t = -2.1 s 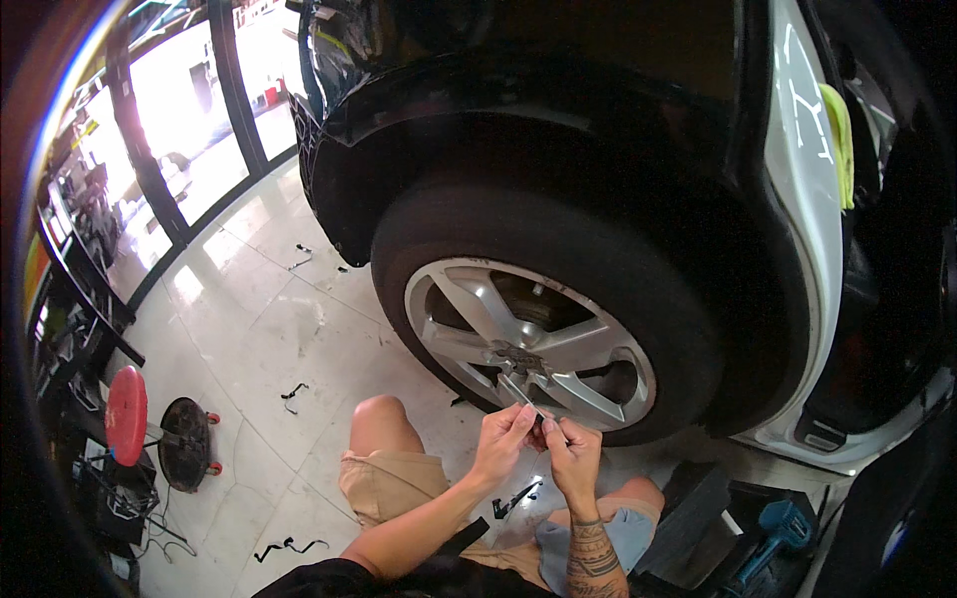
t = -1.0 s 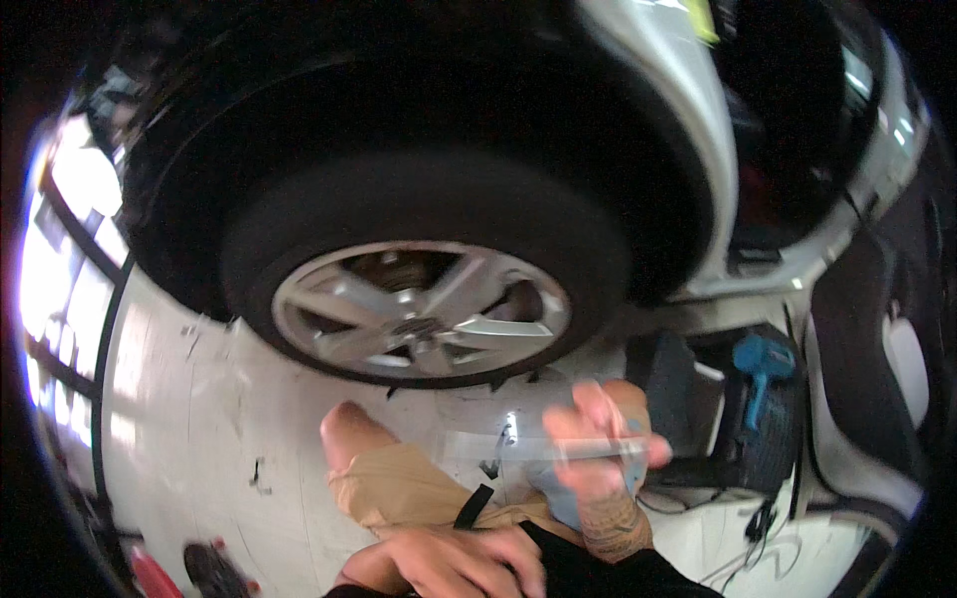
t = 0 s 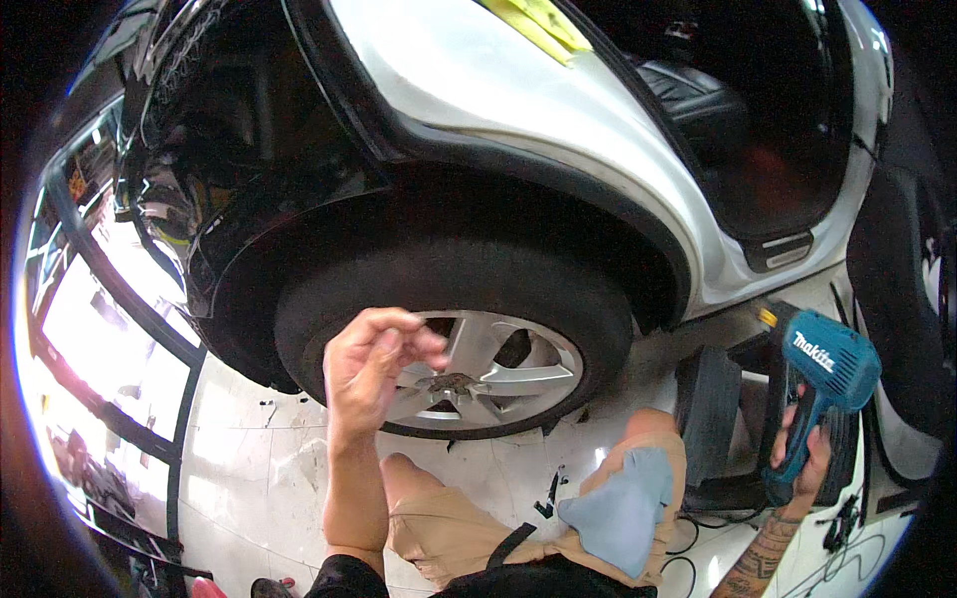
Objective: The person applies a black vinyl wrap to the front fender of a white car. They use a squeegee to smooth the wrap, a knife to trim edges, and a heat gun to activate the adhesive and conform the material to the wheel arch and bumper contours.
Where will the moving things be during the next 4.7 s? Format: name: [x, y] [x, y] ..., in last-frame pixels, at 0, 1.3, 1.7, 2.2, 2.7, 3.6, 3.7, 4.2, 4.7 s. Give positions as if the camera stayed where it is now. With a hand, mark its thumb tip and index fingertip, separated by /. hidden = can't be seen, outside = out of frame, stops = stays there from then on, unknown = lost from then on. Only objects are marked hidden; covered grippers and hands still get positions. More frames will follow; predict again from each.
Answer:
teal Makita heat gun: [824, 363] [763, 388] [803, 399] [795, 386] [641, 290] [628, 293] [643, 315] [675, 329] [609, 296]
left hand: [383, 329]/[408, 318] [436, 80]/[434, 70] [504, 38]/[507, 42] outside [314, 135]/[301, 80] [351, 155]/[307, 67] [373, 158]/[331, 60] [314, 147]/[262, 48] [350, 177]/[305, 53]
right hand: [809, 423]/[796, 395] [768, 468]/[693, 418] [783, 477]/[734, 428] [782, 459]/[725, 423] [677, 374]/[577, 348] [663, 390]/[553, 348] [654, 414]/[571, 363] [688, 428]/[595, 381] [653, 382]/[532, 343]

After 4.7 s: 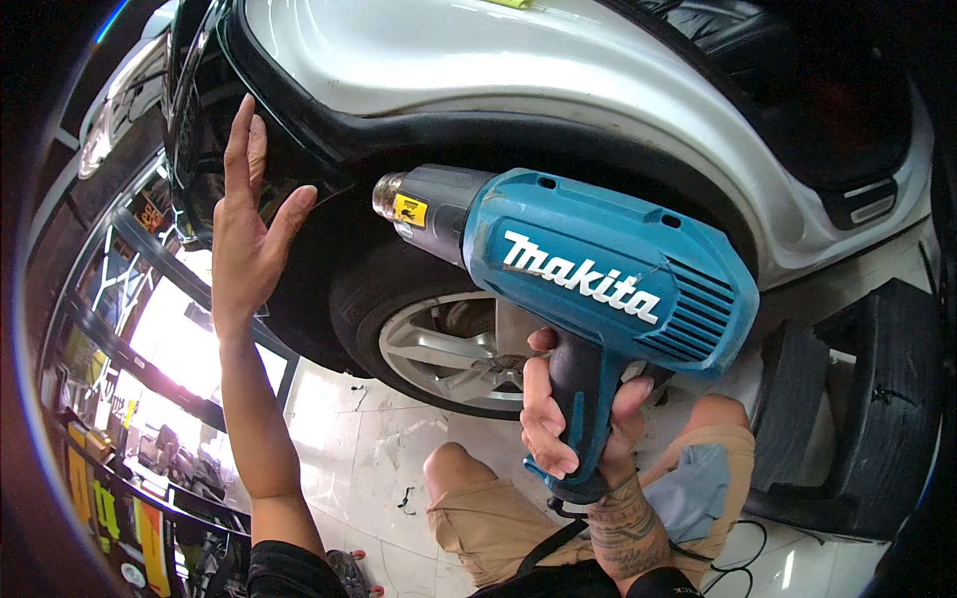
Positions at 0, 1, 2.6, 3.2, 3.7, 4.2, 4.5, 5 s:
teal Makita heat gun: [591, 272] [651, 314] [655, 328] [720, 369] hidden [872, 431] [837, 474] outside
blue-gray cloth: [688, 493] [688, 493] [688, 493] [688, 493] [670, 496] [664, 514] [653, 532] [130, 466]
left hand: [321, 189]/[248, 103] [316, 195]/[297, 131] [308, 210]/[260, 141] [467, 458]/[483, 439] [654, 520]/[669, 503] [707, 505]/[717, 459] [685, 534]/[700, 476] [208, 516]/[266, 474]
right hand: [659, 384]/[519, 330] [694, 416]/[598, 352] [675, 461]/[620, 363] [674, 561]/[633, 426] [844, 561]/[897, 482] [861, 494]/[890, 455] [830, 531]/[856, 500] outside

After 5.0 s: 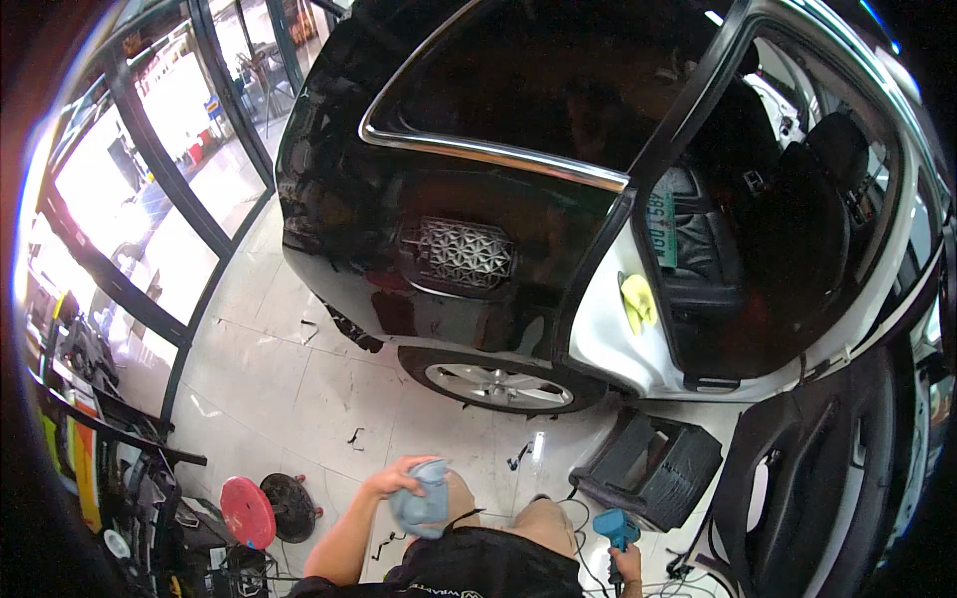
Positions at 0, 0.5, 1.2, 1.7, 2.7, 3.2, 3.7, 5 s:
teal Makita heat gun: [616, 529] [584, 525] [623, 496] [672, 471] hidden hidden [648, 482] [648, 482]
blue-gray cloth: [422, 499] [280, 512] [352, 477] [393, 468] [424, 422] [368, 373] [356, 380] [277, 394]
left hand: [418, 498]/[444, 462] [279, 490]/[306, 497] [357, 454]/[369, 449] [373, 443]/[349, 417] [425, 405]/[429, 418] [348, 362]/[379, 361] [324, 390]/[342, 405] [353, 412]/[368, 396]
right hand: [609, 551]/[615, 553] [575, 549]/[581, 550] [603, 523]/[624, 517] [656, 496]/[672, 489] [500, 394]/[502, 386] [448, 385]/[440, 353] [452, 368]/[439, 360] [359, 405]/[373, 384]

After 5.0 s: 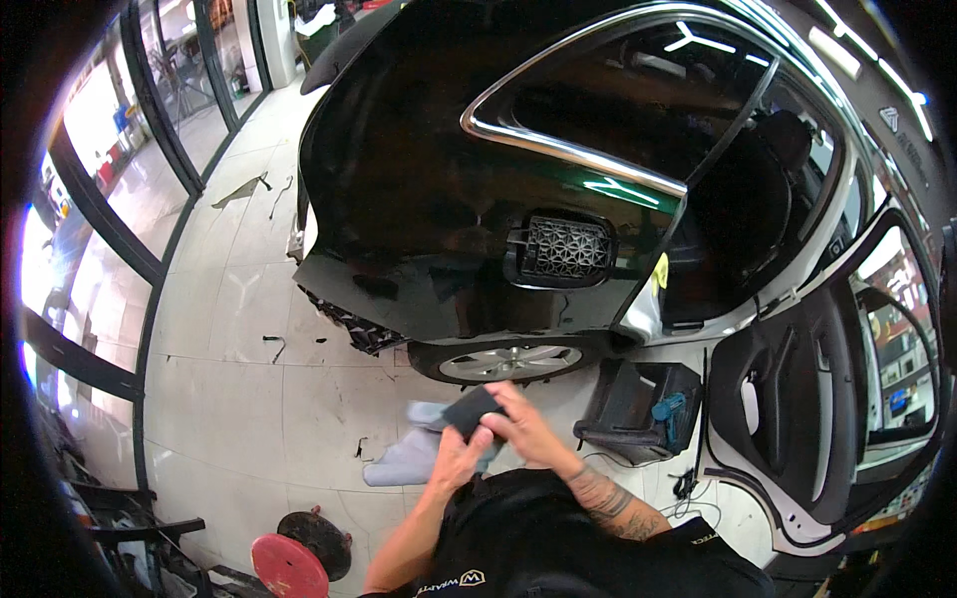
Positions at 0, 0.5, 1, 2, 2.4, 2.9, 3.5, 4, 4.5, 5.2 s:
teal Makita heat gun: [668, 411] [668, 411] [668, 411] [658, 411] [675, 402] [714, 373] [706, 320] [669, 309] [687, 310] [651, 309]
blue-gray cloth: [419, 448] [495, 451] [512, 452] [616, 403] [581, 438] [468, 435] [321, 377] [267, 315] [377, 217] [388, 263]
left hand: [489, 429]/[483, 408] [448, 572]/[445, 564] [454, 522]/[437, 525] [611, 432]/[612, 424] [553, 420]/[535, 423] [440, 416]/[419, 427] [241, 331]/[237, 355] [208, 266]/[216, 259] [401, 202]/[402, 199] [404, 246]/[372, 219]
right hand: [482, 421]/[481, 395] [503, 450]/[505, 441] [524, 461]/[520, 450] [649, 433]/[660, 422] [660, 422]/[658, 422] [719, 413]/[683, 419] [725, 377]/[674, 349] [699, 377]/[639, 347] [710, 375]/[660, 341] [681, 375]/[622, 349]

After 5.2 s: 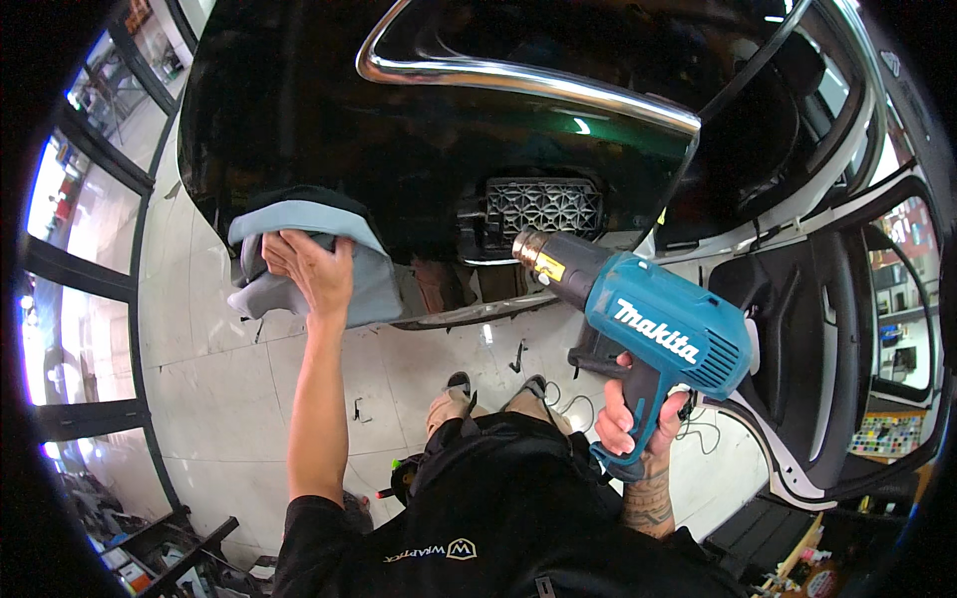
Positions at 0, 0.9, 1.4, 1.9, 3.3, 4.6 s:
teal Makita heat gun: [658, 321] [658, 357] [652, 375] [679, 367] [725, 350] [685, 354]
blue-gray cloth: [317, 262] [326, 275] [368, 298] [455, 306] [541, 288] [490, 309]
left hand: [334, 232]/[285, 215] [356, 265]/[299, 231] [383, 278]/[319, 272] [464, 283]/[403, 293] [550, 295]/[557, 268] [469, 312]/[498, 275]
right hand: [689, 397]/[617, 353] [678, 418]/[626, 382] [661, 432]/[641, 413] [685, 416]/[669, 403] [738, 389]/[722, 382] [695, 396]/[679, 387]

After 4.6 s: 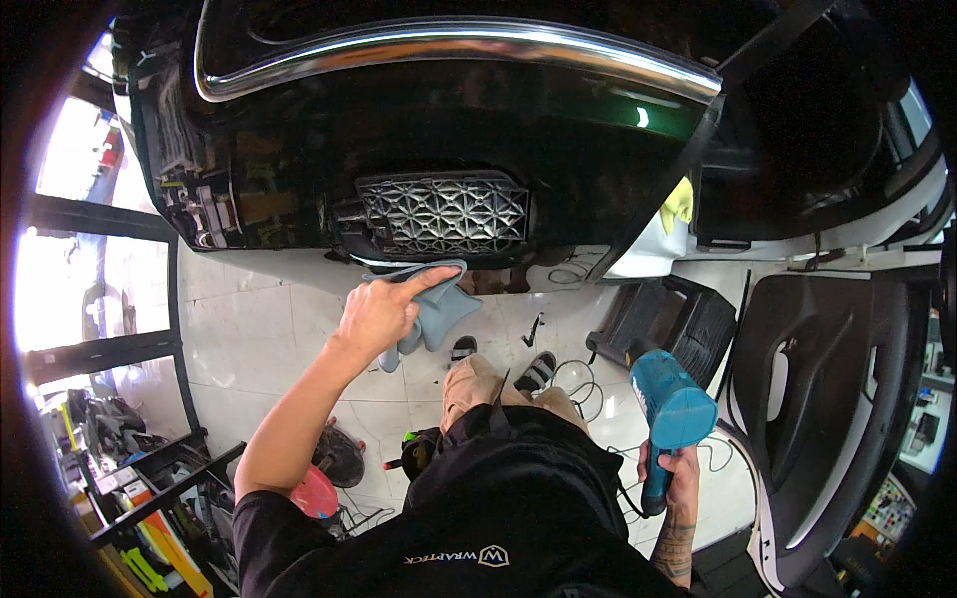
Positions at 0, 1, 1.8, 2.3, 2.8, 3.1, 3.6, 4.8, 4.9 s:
teal Makita heat gun: [671, 401] [649, 426] [640, 450] [634, 434] [622, 436] [609, 424] [598, 409] [625, 441] [623, 439]
blue-gray cloth: [429, 306] [372, 307] [324, 305] [291, 273] [251, 284] [267, 230] [269, 205] [281, 241] [277, 238]
left hand: [406, 307]/[444, 268] [349, 292]/[398, 258] [302, 260]/[366, 247] [244, 248]/[247, 212] [181, 267]/[170, 240] [292, 192]/[280, 172] [328, 167]/[299, 143] [298, 191]/[247, 160] [288, 193]/[239, 161]
right hand: [662, 459]/[655, 436] [630, 482]/[621, 457] [617, 503]/[610, 479] [616, 489]/[611, 465] [603, 494]/[600, 468] [595, 487]/[588, 461] [588, 471]/[582, 448] [605, 495]/[600, 472] [604, 493]/[600, 471]

